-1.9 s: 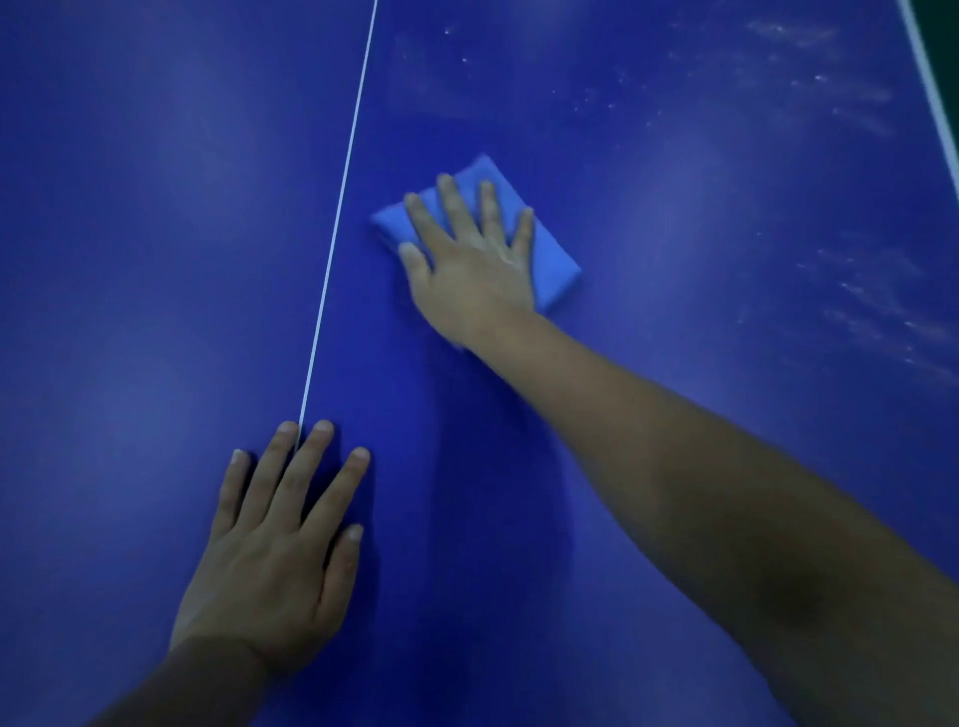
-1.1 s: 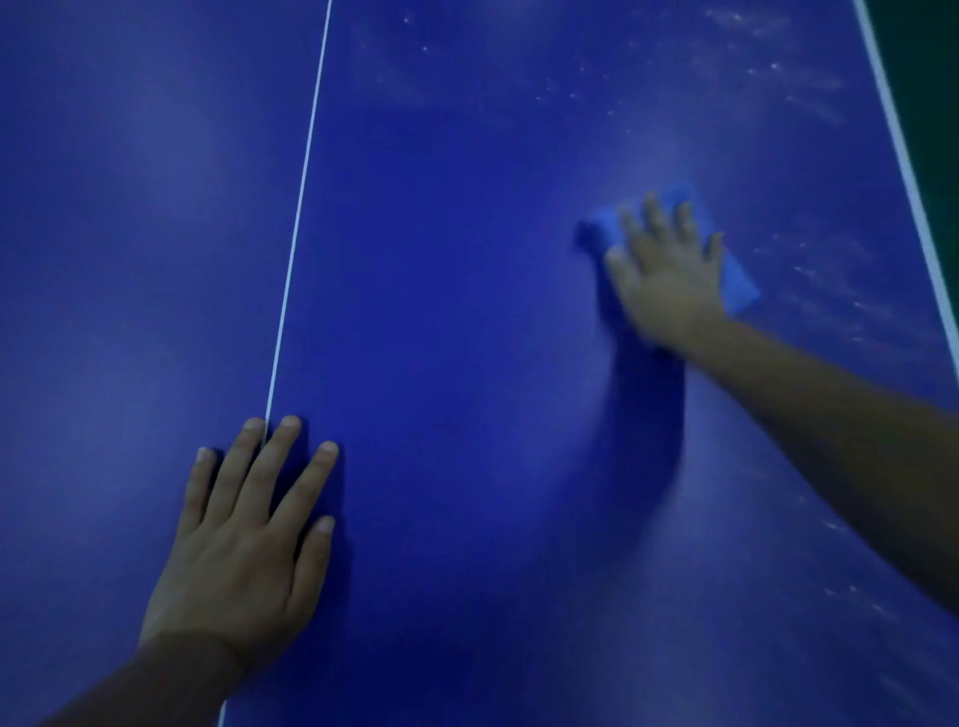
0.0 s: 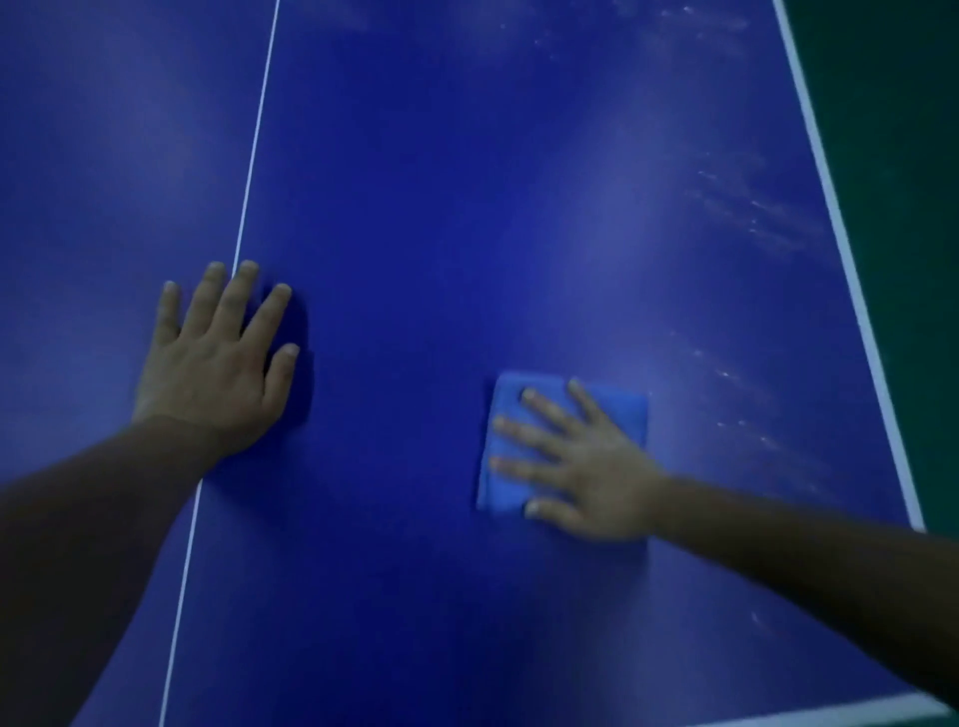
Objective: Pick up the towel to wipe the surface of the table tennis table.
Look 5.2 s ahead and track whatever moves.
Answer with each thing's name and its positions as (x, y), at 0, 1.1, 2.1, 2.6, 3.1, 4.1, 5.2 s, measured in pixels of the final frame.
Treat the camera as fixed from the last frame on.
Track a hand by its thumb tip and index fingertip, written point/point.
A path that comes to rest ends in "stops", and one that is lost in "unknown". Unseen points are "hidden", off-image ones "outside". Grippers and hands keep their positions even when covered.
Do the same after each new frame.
folded blue towel: (566, 450) (677, 421) (682, 648) (713, 705) (754, 635) (806, 436) (687, 413)
left hand: (286, 343)/(267, 287) (347, 565)/(340, 496) (344, 574)/(339, 501) (348, 582)/(340, 502) (456, 653)/(429, 571) (608, 668)/(575, 595) (626, 666)/(572, 597)
right hand: (524, 493)/(490, 449) (620, 419)/(624, 370) (618, 617)/(636, 554) (651, 674)/(675, 607) (693, 611)/(703, 550) (753, 422)/(757, 375) (642, 413)/(646, 360)

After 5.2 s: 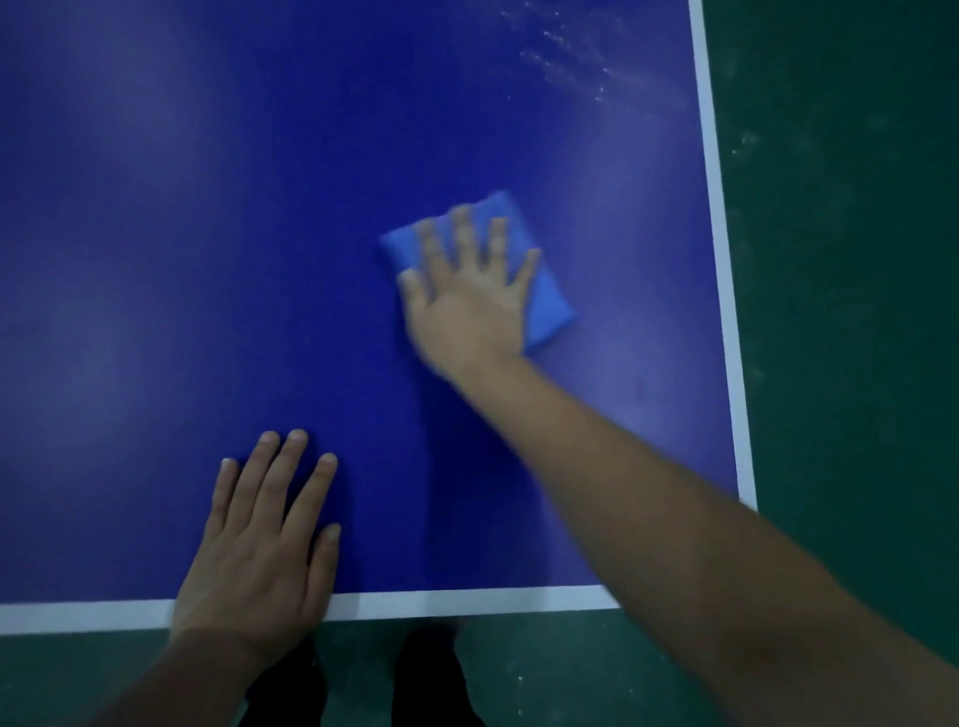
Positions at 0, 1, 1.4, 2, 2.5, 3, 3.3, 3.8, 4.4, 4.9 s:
folded blue towel: (477, 279) (686, 327) (632, 412) (553, 495) (707, 466) (696, 257) (695, 210) (674, 201) (542, 192) (472, 127)
left hand: (337, 514)/(319, 458) (331, 523)/(316, 453) (331, 527)/(316, 452) (333, 530)/(317, 453) (413, 525)/(371, 459) (603, 430)/(546, 385) (604, 429)/(549, 386) (597, 427)/(546, 396) (537, 280)/(468, 279) (531, 283)/(475, 275)
right hand: (415, 271)/(433, 220) (632, 308)/(649, 267) (573, 377)/(605, 333) (491, 489)/(509, 431) (652, 480)/(635, 428) (650, 267)/(637, 221) (650, 219)/(634, 178) (625, 218)/(605, 177) (522, 237)/(474, 211) (465, 174)/(419, 156)

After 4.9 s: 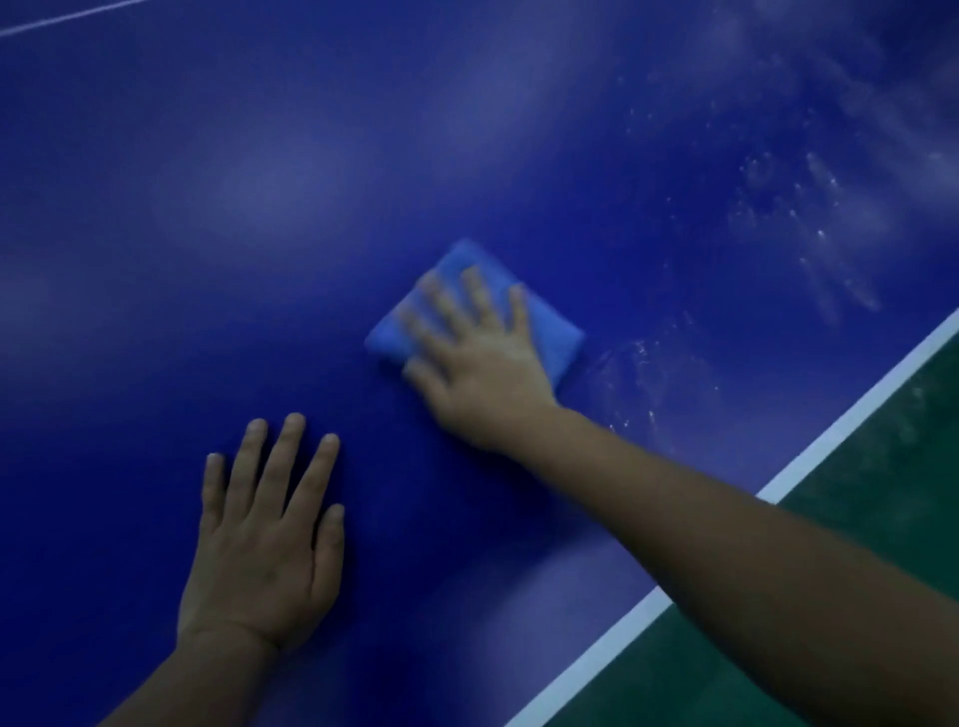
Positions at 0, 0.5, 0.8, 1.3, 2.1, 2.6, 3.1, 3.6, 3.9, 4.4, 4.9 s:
folded blue towel: (477, 334) (560, 335) (646, 322) (640, 420) (741, 481) (743, 473) (692, 468) (667, 317) (597, 82) (602, 77) (566, 90)
left hand: (335, 506)/(322, 439) (335, 505)/(323, 443) (336, 507)/(320, 440) (336, 506)/(319, 436) (334, 506)/(318, 434) (336, 504)/(318, 434) (359, 505)/(320, 432) (512, 285)/(466, 252) (502, 247)/(450, 229) (494, 247)/(448, 235) (491, 173)/(434, 145)
right hand: (419, 360)/(414, 308) (508, 359)/(499, 309) (587, 304)/(607, 259) (579, 414)/(591, 361) (688, 460)/(701, 409) (689, 454)/(703, 404) (633, 462)/(631, 410) (630, 360)/(595, 330) (550, 100)/(529, 65) (557, 100)/(533, 67) (529, 124)/(499, 95)

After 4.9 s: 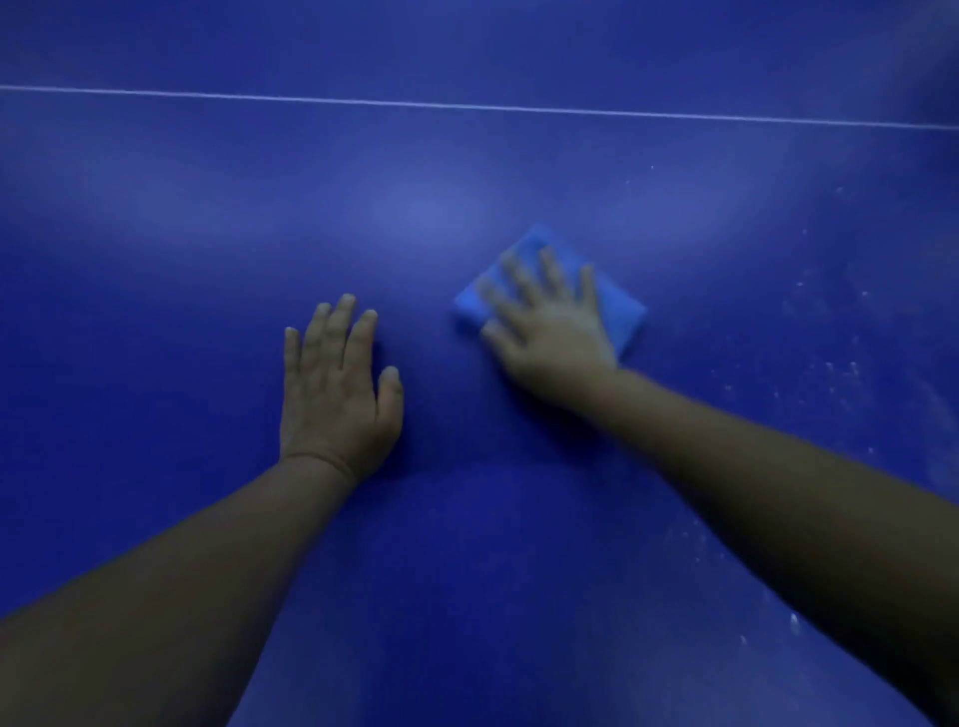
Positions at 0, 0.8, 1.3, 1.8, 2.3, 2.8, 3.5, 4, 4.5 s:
folded blue towel: (550, 307) (612, 229) (669, 186) (646, 199) (639, 282) (674, 380) (727, 457) (756, 675) outside
left hand: (389, 368)/(363, 313) (420, 347)/(403, 311) (419, 350)/(402, 314) (422, 351)/(401, 315) (422, 349)/(400, 311) (425, 350)/(400, 307) (422, 380)/(402, 317) (408, 683)/(418, 587) (408, 678)/(420, 584)
right hand: (488, 326)/(482, 282) (558, 210)/(577, 175) (627, 144)/(659, 127) (591, 176)/(613, 146) (595, 319)/(572, 284) (626, 414)/(598, 374) (662, 472)/(646, 419) (678, 636)/(689, 569) outside/(766, 695)

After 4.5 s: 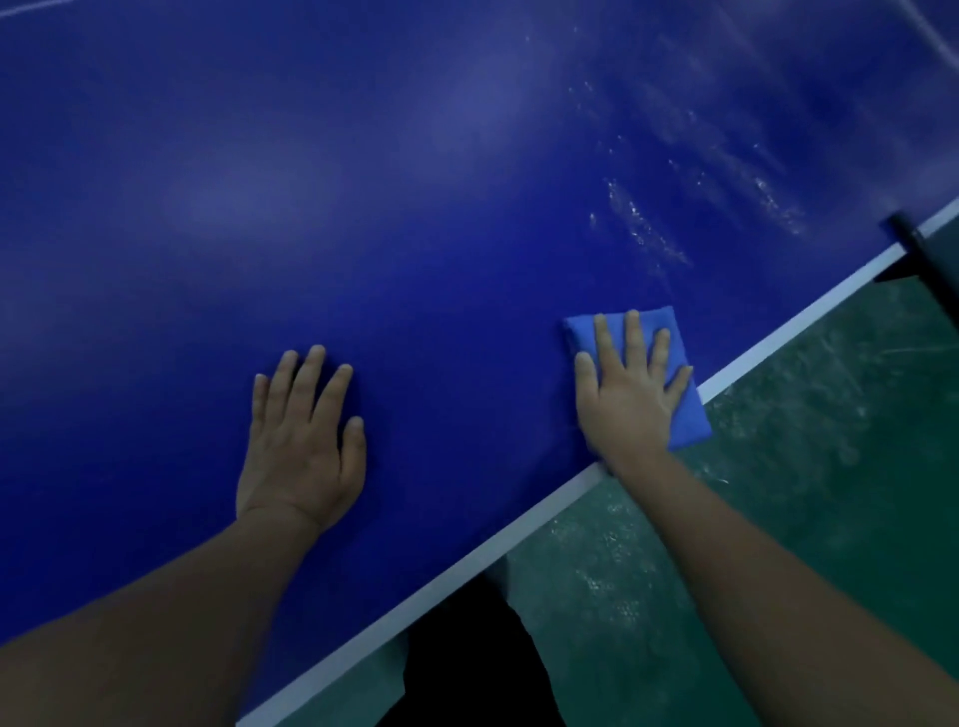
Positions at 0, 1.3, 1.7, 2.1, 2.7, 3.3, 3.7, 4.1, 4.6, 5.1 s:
folded blue towel: (637, 382) (661, 374) (577, 248) (582, 282) (630, 265) (699, 317) (736, 318) (755, 309) (761, 317) (676, 306)
left hand: (354, 415)/(338, 368) (434, 395)/(407, 352) (434, 395)/(407, 353) (434, 396)/(408, 354) (436, 398)/(406, 357) (441, 395)/(407, 354) stops
right hand: (591, 353)/(611, 315) (604, 353)/(618, 314) (525, 234)/(535, 196) (532, 279)/(540, 240) (592, 235)/(618, 207) (659, 286)/(683, 259) (697, 284)/(721, 258) (711, 279)/(734, 250) (724, 283)/(748, 260) (621, 287)/(633, 250)

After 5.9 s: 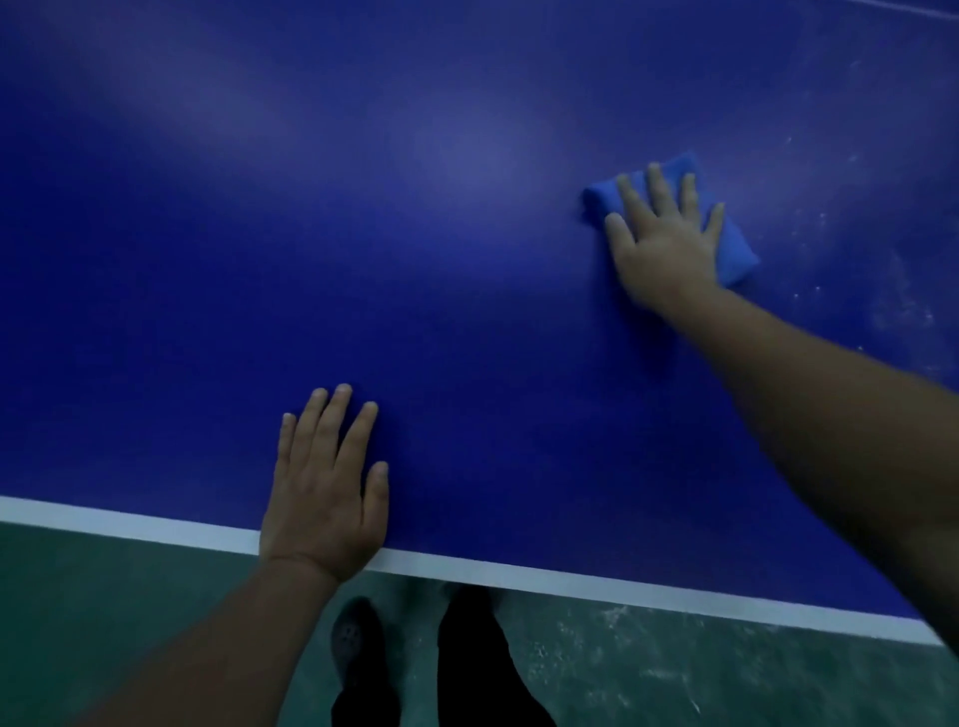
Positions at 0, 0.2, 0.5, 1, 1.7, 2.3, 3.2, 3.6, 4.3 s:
folded blue towel: (671, 231) (516, 432) (701, 330) (667, 420) (700, 390) (791, 76) (756, 64) (878, 84) (790, 43)
left hand: (378, 460)/(363, 407) (375, 460)/(362, 408) (379, 461)/(364, 409) (384, 461)/(364, 403) (462, 405)/(440, 358) (661, 162)/(630, 125) (650, 171)/(624, 151) stops
right hand: (610, 217)/(622, 177) (465, 469)/(442, 417) (641, 306)/(662, 266) (601, 406)/(620, 357) (644, 415)/(627, 366) (743, 88)/(731, 58) (706, 51)/(714, 20) (848, 44)/(877, 34) (741, 35)/(742, 8)

